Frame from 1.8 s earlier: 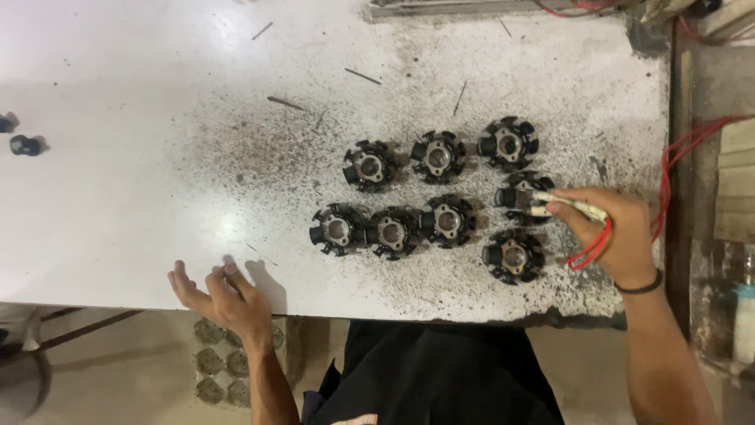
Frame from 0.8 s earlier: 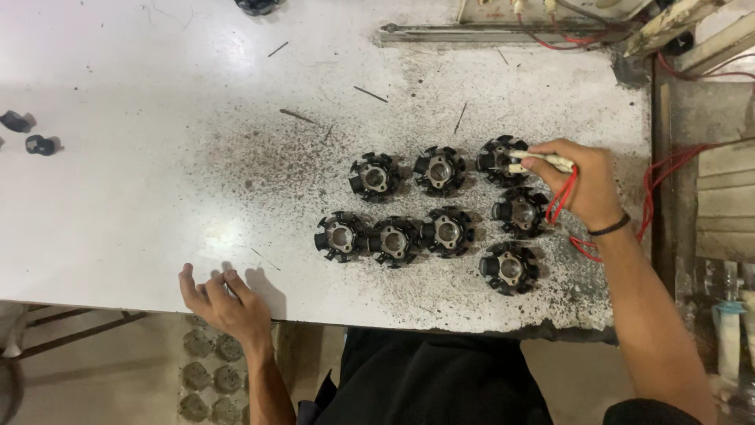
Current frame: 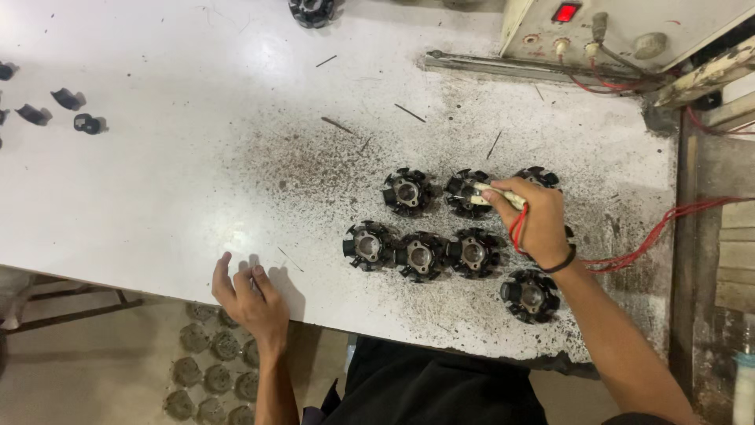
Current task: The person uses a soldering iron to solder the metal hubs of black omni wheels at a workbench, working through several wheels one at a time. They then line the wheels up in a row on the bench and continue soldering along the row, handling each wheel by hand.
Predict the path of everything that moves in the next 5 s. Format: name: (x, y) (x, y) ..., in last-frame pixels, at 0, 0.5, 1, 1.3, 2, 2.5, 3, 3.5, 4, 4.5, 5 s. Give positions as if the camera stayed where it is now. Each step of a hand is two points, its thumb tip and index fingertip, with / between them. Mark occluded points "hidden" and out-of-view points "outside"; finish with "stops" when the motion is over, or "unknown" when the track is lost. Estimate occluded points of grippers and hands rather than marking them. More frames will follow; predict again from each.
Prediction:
white probe tool with red wires: (500, 195) (510, 221) (504, 260) (490, 281) (465, 237) (433, 191) (403, 245) (416, 159) (401, 243) (390, 248) (388, 247)
right hand: (485, 193)/(490, 184) (492, 224)/(499, 213) (489, 261)/(494, 249) (475, 284)/(482, 269) (447, 240)/(447, 230) (422, 196)/(424, 185) (388, 254)/(392, 239) (398, 169)/(401, 158) (384, 251)/(388, 237) (377, 253)/(381, 243) (376, 256)/(380, 243)

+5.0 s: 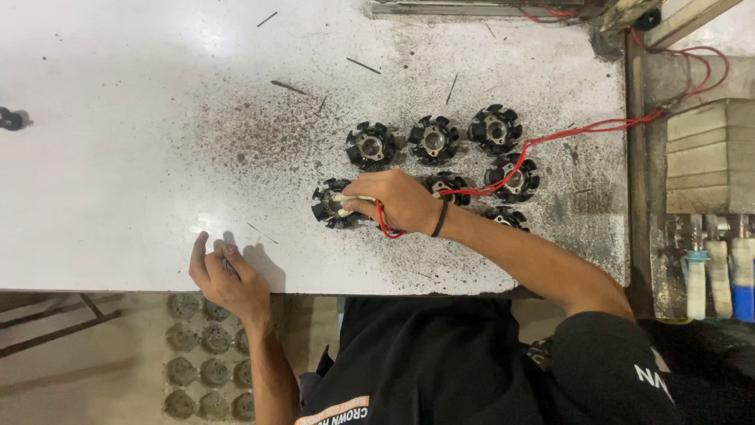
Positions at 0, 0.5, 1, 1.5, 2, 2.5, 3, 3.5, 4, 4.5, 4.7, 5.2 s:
white probe tool with red wires: (356, 201) (730, 58) hidden hidden hidden hidden hidden hidden hidden hidden hidden (657, 50)
thin solder wire: (229, 268) (227, 267) (303, 286) (251, 228) stops
left hand: (227, 249)/(229, 252) (223, 249)/(227, 251) (284, 275)/(282, 255) (235, 281)/(238, 276) (247, 262)/(257, 245) (201, 208)/(218, 201) (218, 183)/(227, 185) (213, 214)/(209, 213) unknown
right hand: (345, 210)/(347, 199) (718, 69)/(745, 44) (321, 282)/(318, 273) (282, 145)/(282, 149) (248, 203)/(212, 160) (244, 201)/(213, 166) (244, 202)/(220, 172) (241, 201)/(212, 171) unknown

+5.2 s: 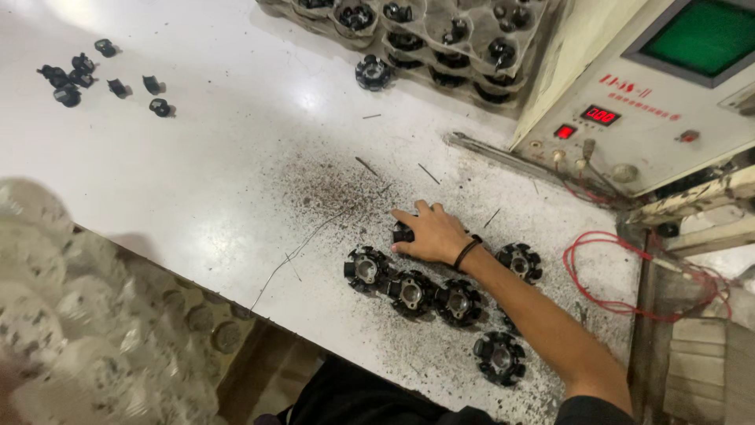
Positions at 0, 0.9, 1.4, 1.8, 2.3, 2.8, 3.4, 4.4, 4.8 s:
black wheel with metal hub: (408, 234) hidden hidden hidden (380, 137) stops
black wheel with metal hub: (464, 249) (464, 249) (464, 249) (464, 249) (464, 249) (457, 267) hidden (361, 175) (359, 173)
black wheel with metal hub: (519, 264) (519, 264) (519, 264) (519, 264) (519, 264) (519, 264) (519, 264) (509, 254) (509, 298)
black wheel with metal hub: (366, 269) (366, 269) (377, 266) (386, 263) (310, 120) (344, 111) (357, 109) stops
black wheel with metal hub: (412, 292) (404, 297) (383, 194) (389, 185) (421, 174) stops
black wheel with metal hub: (458, 302) (458, 302) (458, 302) (458, 302) (458, 302) (463, 299) (378, 207) (400, 213) (400, 213)
clear plastic tray: (88, 319) (246, 259) (265, 238) stops
left hand: (49, 334)/(11, 341) (408, 220)/(396, 190) (393, 280)/(404, 253) (374, 291)/(376, 272) (335, 146)/(315, 125) (363, 113)/(343, 98) (335, 168)/(333, 133) (380, 175)/(362, 128) (477, 370)/(493, 358)
right hand: (393, 251)/(394, 215) (394, 331)/(394, 282) (370, 220)/(372, 177) (368, 201)/(372, 159) (423, 204)/(428, 184) (454, 300)/(440, 258) (370, 224)/(372, 189) (481, 264)/(497, 228) (486, 310)/(503, 273)

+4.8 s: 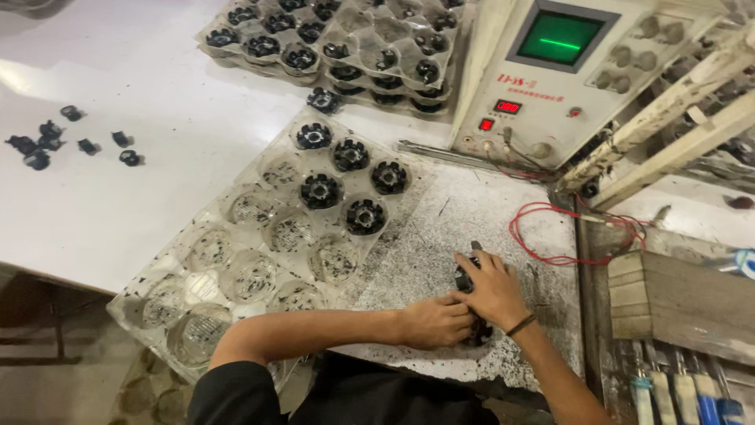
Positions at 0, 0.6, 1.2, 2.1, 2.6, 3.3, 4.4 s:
black wheel with metal hub: (349, 155) (349, 155) (349, 155) (349, 155) (349, 155) (317, 131) outside
black wheel with metal hub: (320, 191) (320, 191) (320, 191) (320, 191) (320, 191) (322, 186) outside
black wheel with metal hub: (471, 274) (459, 254) (319, 252) (289, 223) (289, 223) (287, 222) hidden
black wheel with metal hub: (480, 280) (480, 280) (480, 280) (480, 280) (480, 280) (329, 261) hidden
black wheel with metal hub: (475, 329) (308, 165) (285, 162) (285, 162) (285, 162) (285, 159) (330, 7)
black wheel with metal hub: (313, 137) (313, 137) (313, 137) (313, 137) (313, 137) (318, 129) (329, 40)
black wheel with metal hub: (389, 177) (389, 177) (389, 177) (389, 177) (389, 177) (355, 160) (396, 33)
black wheel with metal hub: (365, 216) (365, 216) (365, 216) (365, 216) (365, 216) (361, 218) (408, 14)
black wheel with metal hub: (323, 100) (323, 100) (323, 100) (321, 99) (292, 104) (253, 192) outside
clear plastic tray: (277, 242) (277, 242) (292, 248) (296, 240) (299, 249) (286, 250) (353, 18)
left hand: (455, 343)/(467, 330) (324, 168)/(311, 156) (217, 274)/(196, 254) (178, 284)/(125, 274) (180, 291)/(124, 281) (159, 325)/(155, 301) (234, 13)/outside
right hand: (455, 290)/(463, 254) (447, 274)/(455, 233) (328, 283)/(304, 242) (300, 102)/(323, 97) (274, 123)/(295, 103) (380, 168)/(398, 160) (417, 28)/(438, 27)

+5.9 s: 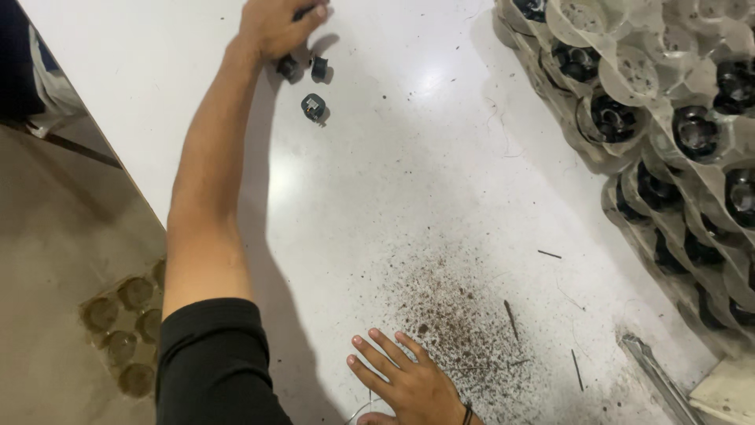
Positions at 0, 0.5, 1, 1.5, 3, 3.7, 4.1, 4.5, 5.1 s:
bunch of small black plastic parts: (295, 41) (420, 183) outside outside outside outside outside outside outside
black wheel with metal hub: hidden hidden hidden hidden (335, 205) (325, 184) (396, 220) (434, 243) (377, 185)
left hand: (335, 11)/(332, 4) (456, 228)/(458, 184) outside outside outside (347, 193)/(334, 150) (418, 228)/(403, 207) (466, 258)/(448, 230) (551, 424)/(564, 395)
right hand: (361, 419)/(354, 359) (354, 408)/(356, 346) outside outside outside outside outside outside outside

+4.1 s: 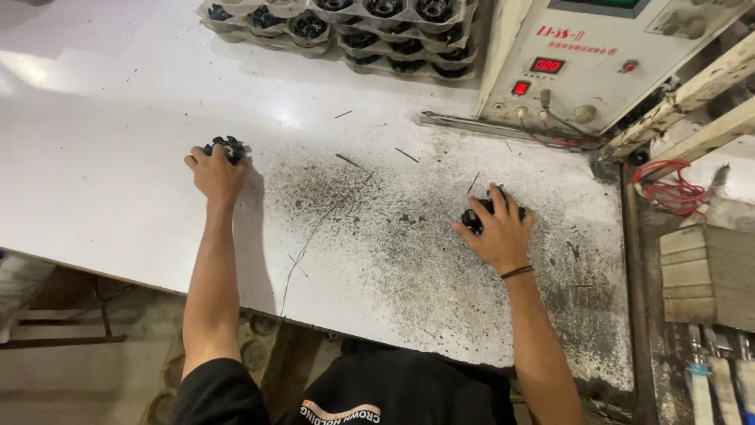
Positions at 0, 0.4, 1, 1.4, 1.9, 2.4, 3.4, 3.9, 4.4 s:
bunch of small black plastic parts: (490, 213) (490, 211) (493, 209) (529, 217) (534, 223) (534, 223) (537, 216) (540, 227) (540, 227)
black wheel with metal hub: (225, 152) (255, 147) (207, 148) stops
small stack of black plastic parts: hidden hidden hidden (478, 218) (464, 217) (464, 229) (461, 233) (457, 234) (461, 228)
left hand: (250, 152)/(228, 146) (280, 141)/(255, 134) (408, 186)/(407, 168) (481, 223)/(495, 208) (465, 221)/(468, 210) (467, 222)/(481, 216) (456, 243)/(475, 225) (454, 236)/(472, 225) (455, 251)/(472, 223)
right hand: (452, 226)/(470, 200) (454, 224)/(468, 200) (459, 222)/(472, 196) (506, 228)/(512, 209) (477, 244)/(484, 227) (473, 238)/(478, 241) (515, 229)/(519, 212) (455, 254)/(465, 260) (490, 249)/(489, 243)

